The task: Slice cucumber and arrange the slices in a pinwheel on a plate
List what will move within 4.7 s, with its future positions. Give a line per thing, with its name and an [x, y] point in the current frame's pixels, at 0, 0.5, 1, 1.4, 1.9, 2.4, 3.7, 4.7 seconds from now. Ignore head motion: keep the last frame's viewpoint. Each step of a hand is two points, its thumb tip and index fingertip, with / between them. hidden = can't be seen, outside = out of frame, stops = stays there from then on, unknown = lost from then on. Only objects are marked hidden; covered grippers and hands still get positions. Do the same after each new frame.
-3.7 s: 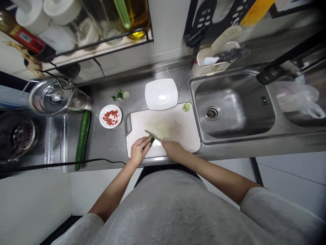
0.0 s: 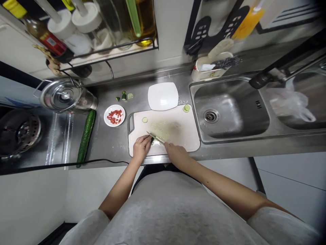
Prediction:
kitchen knife with black handle: [162, 141] [161, 140] [161, 140] [162, 139] [162, 139] [162, 139] [185, 137] [169, 142]
left hand: [149, 141]/[152, 137] [150, 140]/[152, 137] [150, 140]/[153, 137] [150, 140]/[153, 136] [150, 140]/[153, 136] [150, 141]/[153, 136] [146, 121]/[146, 119] [149, 141]/[151, 137]
right hand: [172, 150]/[168, 149] [170, 148]/[167, 147] [170, 148]/[166, 146] [171, 147]/[166, 147] [170, 147]/[166, 146] [170, 146]/[165, 145] [190, 141]/[185, 134] [172, 146]/[173, 147]

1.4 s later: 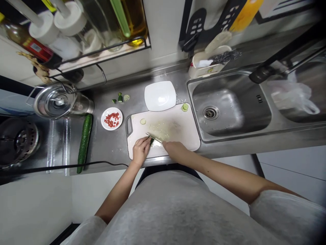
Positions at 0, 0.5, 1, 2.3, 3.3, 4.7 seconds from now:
kitchen knife with black handle: [161, 141] [161, 141] [161, 141] [184, 138] [168, 144] [161, 143]
left hand: [149, 143]/[151, 139] [149, 143]/[152, 138] [149, 143]/[152, 138] [143, 123]/[144, 121] [148, 144]/[150, 139] [149, 143]/[151, 140]
right hand: [170, 149]/[165, 149] [170, 149]/[165, 148] [170, 148]/[165, 146] [189, 142]/[184, 135] [172, 148]/[173, 149] [170, 152]/[167, 151]

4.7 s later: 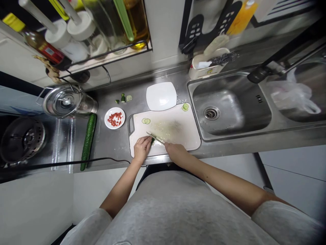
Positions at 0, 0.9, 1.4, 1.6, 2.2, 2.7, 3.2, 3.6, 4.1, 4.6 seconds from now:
kitchen knife with black handle: [162, 141] [162, 140] [164, 139] [163, 139] [169, 136] [181, 139] [184, 142] [185, 140] [189, 137] [186, 135]
cut cucumber piece: [148, 144] [148, 143] [148, 143] [148, 142] [148, 143] [146, 144] [144, 150] stops
thin cucumber slice: hidden hidden hidden hidden [159, 132] [162, 135] [166, 137] [166, 136] [150, 122] [150, 122]
left hand: [150, 141]/[152, 138] [150, 141]/[153, 137] [151, 141]/[153, 136] [151, 141]/[153, 136] [151, 141]/[152, 136] [155, 134]/[154, 130] [164, 137]/[164, 136] [164, 135]/[164, 134] [149, 122]/[149, 122] [144, 123]/[145, 123]
right hand: [171, 149]/[168, 149] [170, 156]/[167, 148] [172, 150]/[169, 147] [172, 149]/[168, 146] [177, 141]/[172, 137] [185, 141]/[177, 134] [189, 143]/[182, 135] [189, 141]/[182, 134] [194, 139]/[189, 133] [190, 137]/[188, 133]

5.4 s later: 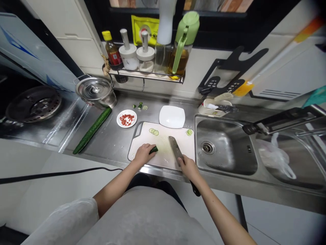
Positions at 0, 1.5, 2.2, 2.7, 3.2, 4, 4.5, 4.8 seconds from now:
kitchen knife with black handle: [179, 157] [166, 156] stops
right hand: [180, 157]/[179, 160] [169, 164]/[168, 163] [167, 170]/[166, 164] [166, 167]/[166, 164] [167, 168]/[166, 163] [169, 169]/[167, 162] [168, 165]/[166, 161] [169, 163]/[166, 161]

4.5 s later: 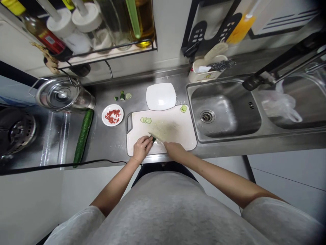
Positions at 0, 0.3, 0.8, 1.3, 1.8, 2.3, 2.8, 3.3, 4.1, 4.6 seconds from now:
kitchen knife with black handle: [162, 142] [164, 142] [175, 137] [181, 141] [187, 139] [186, 136] [182, 136] [178, 140] [177, 142] [175, 139]
thin cucumber slice: hidden hidden [161, 131] [163, 135] [150, 122] stops
left hand: [152, 142]/[153, 138] [152, 142]/[153, 138] [149, 141]/[148, 135] [163, 135]/[163, 133] [149, 122]/[150, 119] [146, 124]/[145, 123] [153, 143]/[152, 138] stops
right hand: [170, 151]/[167, 148] [170, 149]/[167, 147] [181, 140]/[174, 132] [185, 142]/[181, 135] [193, 142]/[189, 136] [191, 141]/[188, 135] [182, 138]/[182, 141] [179, 142]/[179, 145] stops

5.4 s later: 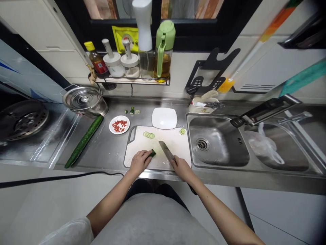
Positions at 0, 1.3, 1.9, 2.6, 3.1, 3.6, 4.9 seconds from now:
kitchen knife with black handle: [171, 158] [160, 160] [159, 158] [159, 157] [160, 156] [161, 157] [171, 149]
right hand: [172, 160]/[172, 161] [167, 168]/[164, 165] [164, 173]/[162, 166] [165, 169]/[162, 164] [164, 172]/[163, 164] [164, 171]/[163, 163] [176, 154]/[171, 147]

